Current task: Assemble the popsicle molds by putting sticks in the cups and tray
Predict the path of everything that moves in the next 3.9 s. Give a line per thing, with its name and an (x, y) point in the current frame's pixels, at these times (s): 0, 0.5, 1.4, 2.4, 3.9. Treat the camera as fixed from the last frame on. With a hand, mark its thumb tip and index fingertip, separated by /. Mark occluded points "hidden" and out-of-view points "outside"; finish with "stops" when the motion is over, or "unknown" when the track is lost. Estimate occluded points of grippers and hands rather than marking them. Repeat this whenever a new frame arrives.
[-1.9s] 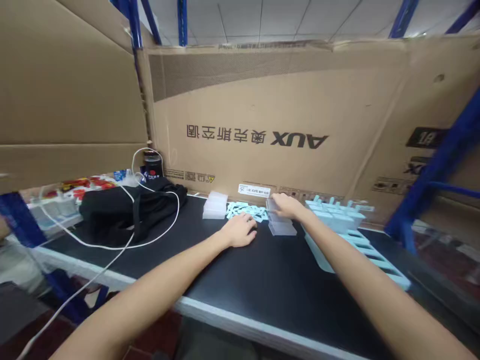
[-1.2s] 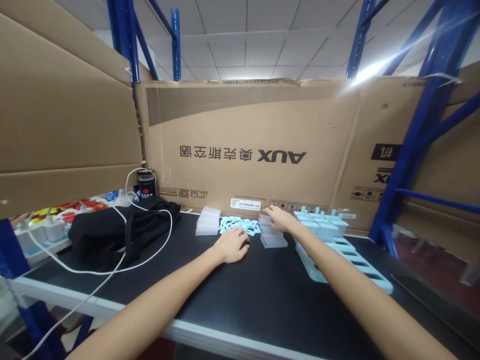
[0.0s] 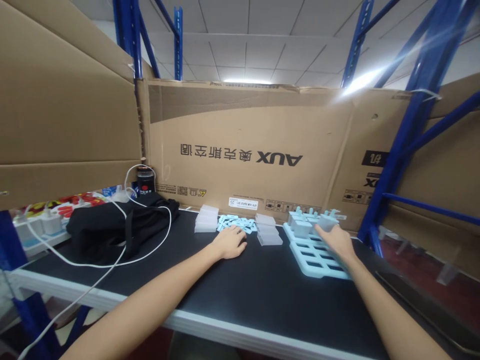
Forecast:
translucent popsicle cup: (327, 226) (254, 210) (267, 221) (268, 223) (267, 226)
light blue popsicle stick: (329, 217) (245, 209) hidden hidden hidden
left hand: (247, 243)/(245, 239) (246, 243)/(245, 238) (246, 242)/(245, 239) (253, 223)/(266, 216) (253, 230)/(256, 223)
right hand: (315, 224)/(327, 231) (245, 213)/(255, 205) (267, 226)/(267, 218) (299, 235)/(311, 231) (296, 228)/(312, 234)

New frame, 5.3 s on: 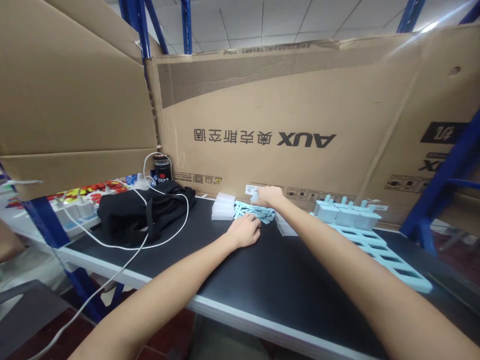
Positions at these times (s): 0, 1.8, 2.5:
translucent popsicle cup: (367, 222) (364, 221) (318, 187)
light blue popsicle stick: (371, 211) (368, 211) (316, 178)
right hand: (251, 203)/(259, 194) (356, 222)/(368, 223) (312, 189)/(320, 184)

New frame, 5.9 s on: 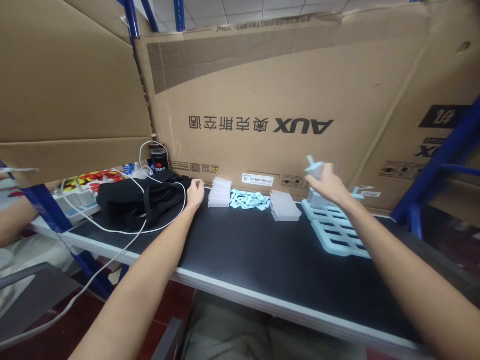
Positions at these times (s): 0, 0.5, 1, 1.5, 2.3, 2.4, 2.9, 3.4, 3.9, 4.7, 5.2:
translucent popsicle cup: (318, 175) (266, 184) (220, 185) (222, 183) (222, 183) (222, 183) (222, 183) (222, 183) (222, 183) hidden hidden
light blue popsicle stick: (313, 165) (257, 184) hidden hidden hidden hidden hidden hidden hidden hidden hidden
translucent popsicle cup: hidden (348, 201) (348, 201) (348, 201) (352, 201) (351, 201) (367, 196) (295, 176) (267, 183) (221, 190) (220, 191)
light blue popsicle stick: hidden (351, 192) (351, 192) (351, 192) (355, 192) (353, 191) (372, 188) (291, 168) (261, 181) hidden hidden
left hand: (202, 182)/(203, 182) (210, 184)/(210, 185) (212, 189)/(211, 186) (209, 185)/(211, 187) (206, 181)/(208, 182) (207, 181)/(208, 182) (207, 182)/(208, 183) (212, 184)/(211, 185) (213, 186)/(210, 181) (211, 181)/(213, 181) (212, 187)/(214, 184)
right hand: (306, 177)/(319, 172) (254, 191)/(264, 181) (221, 186)/(224, 179) (232, 178)/(236, 175) (340, 203)/(354, 204) (339, 201)/(356, 202) (351, 194)/(378, 198) (288, 182)/(291, 180) (260, 188)/(268, 181) (218, 196)/(221, 191) (333, 183)/(342, 177)

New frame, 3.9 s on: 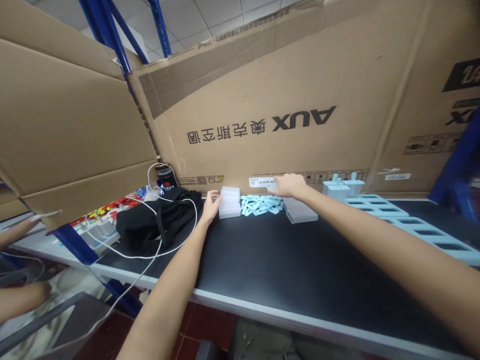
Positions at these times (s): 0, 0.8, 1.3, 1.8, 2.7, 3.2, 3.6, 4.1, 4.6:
translucent popsicle cup: (276, 186) (230, 200) stops
translucent popsicle cup: (339, 193) (339, 193) (339, 193) (336, 195) (292, 183) (272, 185) (278, 181) (294, 195) (299, 204)
light blue popsicle stick: (340, 184) (340, 184) (340, 184) (335, 184) (282, 182) hidden hidden hidden hidden
translucent popsicle cup: (354, 188) (354, 188) (354, 188) (354, 188) (354, 188) (354, 188) (354, 188) (354, 188) (335, 182)
light blue popsicle stick: (354, 179) (354, 179) (354, 179) (354, 179) (354, 179) (354, 179) (354, 179) (354, 179) (332, 174)
right hand: (269, 192)/(277, 183) (227, 208)/(230, 202) (349, 175)/(358, 167) (328, 201)/(339, 199) (281, 189)/(290, 177) (269, 190)/(275, 179) (278, 187)/(279, 177) (304, 189)/(301, 184) unknown

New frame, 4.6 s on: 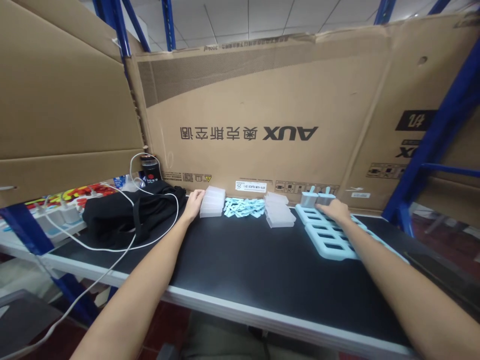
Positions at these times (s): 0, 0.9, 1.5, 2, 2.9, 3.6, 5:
translucent popsicle cup: (308, 193) (284, 180) (253, 184) (244, 188) (276, 200) (276, 200) hidden
light blue popsicle stick: (307, 186) (277, 174) (244, 184) hidden hidden hidden hidden
translucent popsicle cup: (308, 201) (308, 201) (308, 201) (308, 201) (308, 200) (287, 179) (274, 205)
light blue popsicle stick: (311, 192) (311, 192) (311, 192) (311, 192) (310, 193) (281, 174) hidden
left hand: (203, 192)/(205, 193) (204, 192)/(206, 193) (205, 192)/(206, 194) (205, 193)/(207, 194) (205, 194)/(207, 195) (205, 193)/(207, 194) (219, 213)/(218, 202)

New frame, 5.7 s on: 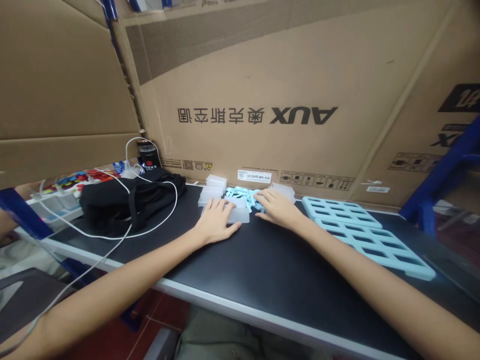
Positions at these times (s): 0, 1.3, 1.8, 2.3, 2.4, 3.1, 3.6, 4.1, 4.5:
translucent popsicle cup: (237, 215) (261, 219) (260, 224) (257, 223) (257, 223) (253, 225) stops
translucent popsicle cup: hidden (284, 228) (284, 237) (307, 224) stops
left hand: (241, 224)/(238, 208) (269, 231)/(258, 215) (260, 232)/(266, 218) (255, 228)/(253, 214) (255, 229)/(252, 213) (212, 195)/(212, 188) (214, 186)/(208, 176) (214, 184)/(209, 178) (219, 179)/(218, 177)
right hand: (256, 213)/(251, 197) (304, 225)/(280, 202) (294, 247)/(279, 228) (280, 215)/(279, 200) (278, 203)/(279, 191) (281, 195)/(285, 191) (284, 201)/(288, 196) (288, 194)/(296, 188) (280, 195)/(289, 190)

